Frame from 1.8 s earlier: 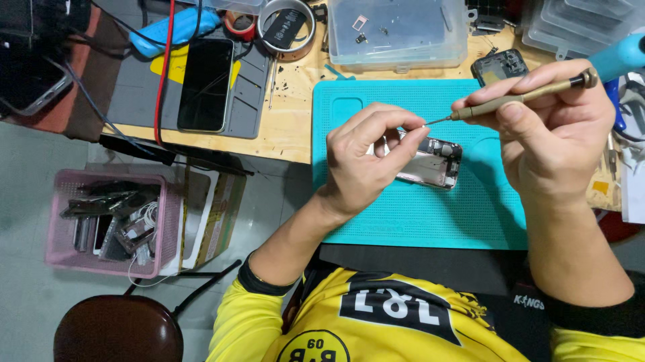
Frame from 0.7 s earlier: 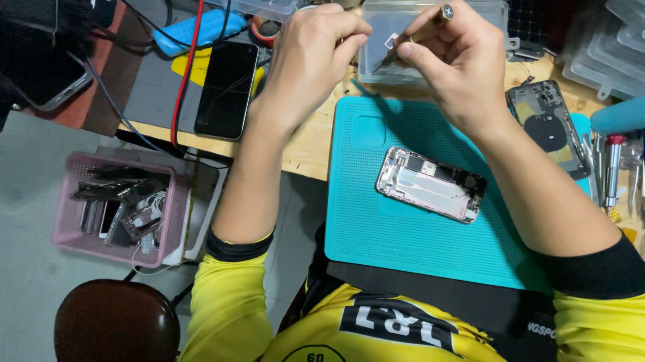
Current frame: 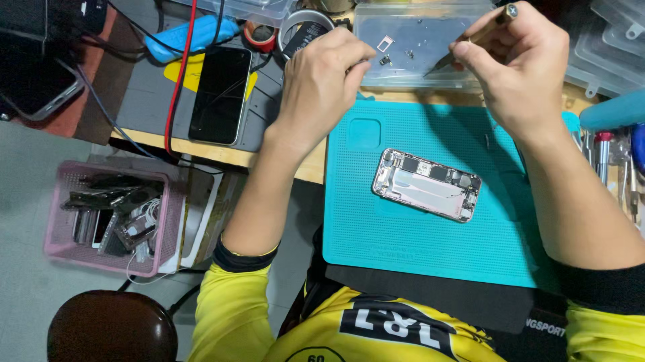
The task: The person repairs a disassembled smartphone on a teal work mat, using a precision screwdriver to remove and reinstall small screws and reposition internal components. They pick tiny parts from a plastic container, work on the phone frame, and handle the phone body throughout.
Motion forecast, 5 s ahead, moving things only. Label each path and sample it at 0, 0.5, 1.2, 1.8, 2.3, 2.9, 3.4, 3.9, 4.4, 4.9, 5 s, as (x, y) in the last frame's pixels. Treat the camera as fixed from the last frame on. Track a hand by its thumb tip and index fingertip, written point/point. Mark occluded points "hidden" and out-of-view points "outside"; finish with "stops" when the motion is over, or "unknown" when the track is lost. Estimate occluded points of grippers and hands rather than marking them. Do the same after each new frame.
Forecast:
gold precision screwdriver: (472, 39) (459, 22) (463, 45) (435, 34) (429, 23) (555, 66) (536, 67) (513, 61) (499, 57) (446, 60) (437, 59)
left hand: (368, 64)/(368, 55) (365, 51)/(363, 48) (396, 76)/(393, 57) (378, 72)/(368, 61) (348, 51)/(343, 43) (418, 88)/(418, 76) (407, 73)/(411, 66) (397, 76)/(400, 67) (381, 68)/(388, 63) (381, 54)/(385, 45) (374, 53)/(379, 44)
right hand: (458, 43)/(469, 33) (449, 23)/(459, 14) (459, 38)/(469, 32) (434, 29)/(438, 23) (438, 6)/(438, 7) (547, 65)/(559, 61) (526, 64)/(533, 66) (504, 57)/(512, 53) (493, 55)/(499, 51) (441, 59)/(443, 51) (432, 60)/(434, 53)

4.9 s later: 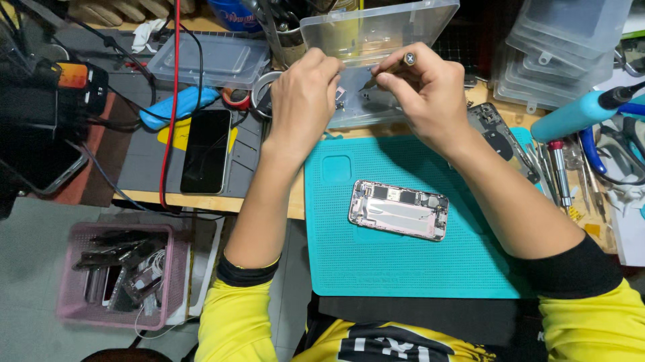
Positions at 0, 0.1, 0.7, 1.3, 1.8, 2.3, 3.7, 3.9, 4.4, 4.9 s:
gold precision screwdriver: (388, 73) (381, 74) (485, 112) (510, 137) (511, 142) (516, 152) (390, 169) (388, 171) (388, 170) (371, 167)
left hand: (338, 77)/(339, 70) (331, 77)/(333, 69) (406, 162)/(398, 140) (437, 186)/(428, 174) (432, 181)/(429, 175) (429, 179)/(425, 176) (354, 198)/(356, 188) (355, 203)/(360, 191) stops
right hand: (384, 74)/(384, 67) (378, 75)/(378, 70) (500, 98)/(494, 105) (535, 120)/(523, 135) (530, 133)/(528, 142) (530, 143)/(531, 147) (388, 168)/(391, 160) (386, 171)/(389, 165) (385, 173)/(387, 164) (372, 174)/(360, 145)

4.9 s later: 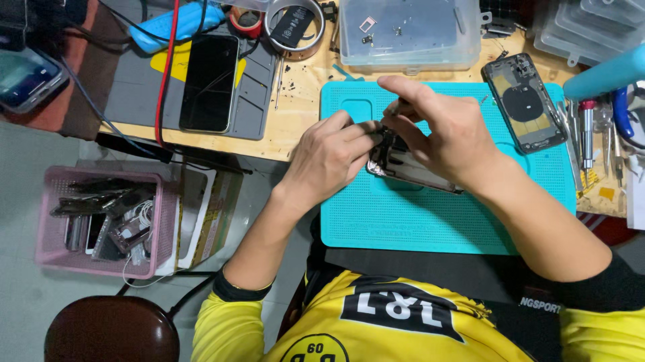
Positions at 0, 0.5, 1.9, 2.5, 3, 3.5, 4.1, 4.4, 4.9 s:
gold precision screwdriver: (394, 111) (385, 116) (414, 107) (416, 115) (405, 123) (403, 123) (385, 123) stops
left hand: (368, 155)/(374, 141) (366, 158)/(368, 148) (361, 155)/(367, 144) (358, 146)/(358, 137) (367, 155)/(365, 149) (371, 160)/(371, 150) (369, 163)/(369, 152) stops
right hand: (391, 120)/(386, 82) (384, 123)/(374, 91) (404, 116)/(433, 57) (407, 123)/(430, 78) (394, 130)/(412, 83) (394, 131)/(407, 88) (379, 134)/(372, 93) (375, 136)/(371, 94) (376, 138)/(371, 97)

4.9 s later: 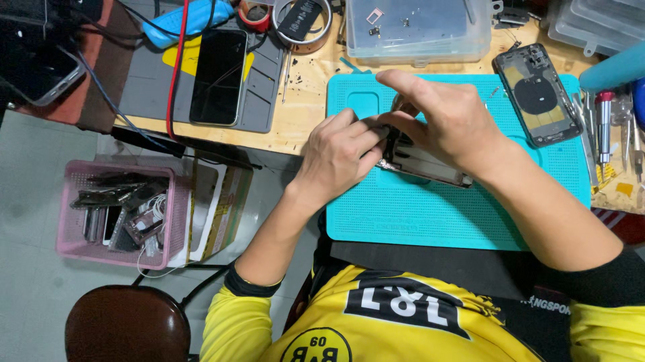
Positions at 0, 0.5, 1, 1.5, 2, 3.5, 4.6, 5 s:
gold precision screwdriver: (395, 105) (386, 108) (391, 109) (415, 100) (508, 109) (511, 120) (408, 114) (407, 112)
left hand: (379, 149)/(381, 135) (378, 151)/(385, 132) (379, 151)/(383, 136) (383, 142)/(382, 132) (432, 146)/(430, 137) (430, 139)/(427, 127) (380, 150)/(380, 139) (380, 151)/(385, 135)
right hand: (387, 120)/(383, 75) (393, 120)/(378, 92) (391, 123)/(372, 87) (419, 109)/(419, 64) (498, 115)/(554, 69) (498, 124)/(553, 87) (413, 118)/(408, 81) (412, 120)/(404, 82)

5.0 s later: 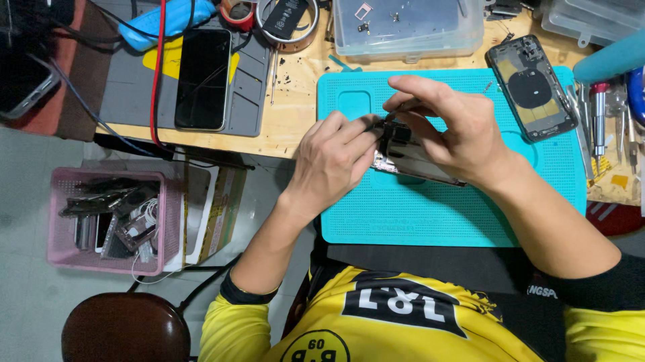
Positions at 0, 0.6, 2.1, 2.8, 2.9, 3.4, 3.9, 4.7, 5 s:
gold precision screwdriver: (399, 108) (399, 110) (390, 107) (392, 107) (391, 106) (395, 101) (396, 97) (389, 96) (390, 95)
right hand: (404, 115)/(394, 77) (404, 116)/(393, 83) (389, 114)/(382, 79) (390, 115)/(382, 83) (397, 115)/(386, 79) (392, 107)/(386, 77) (396, 105)/(389, 68) (387, 106)/(380, 73) (388, 102)/(379, 72)

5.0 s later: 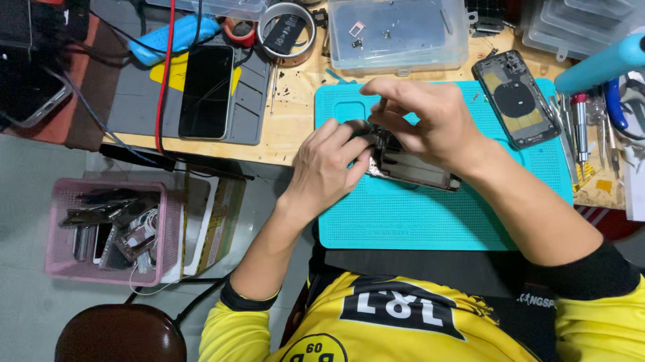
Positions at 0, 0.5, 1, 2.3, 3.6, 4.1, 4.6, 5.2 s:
gold precision screwdriver: (381, 109) (382, 106) (378, 108) (442, 100) (436, 12) (356, 0) (353, 18) outside
opened rose-gold phone body: (412, 163) (414, 163) (413, 163) (411, 136) (381, 127) (350, 118) (363, 109) (360, 115)
left hand: (368, 153)/(369, 141) (369, 152)/(370, 140) (367, 152)/(370, 139) (382, 97)/(380, 95) (364, 67)/(364, 71) (327, 82)/(331, 70) (378, 101)/(360, 75) (370, 95)/(361, 75)
right hand: (380, 115)/(370, 87) (382, 121)/(371, 83) (382, 120)/(367, 86) (424, 113)/(433, 127) (403, 25)/(408, 9) (341, 22)/(339, 1) (345, 29)/(353, 11) (354, 11)/outside

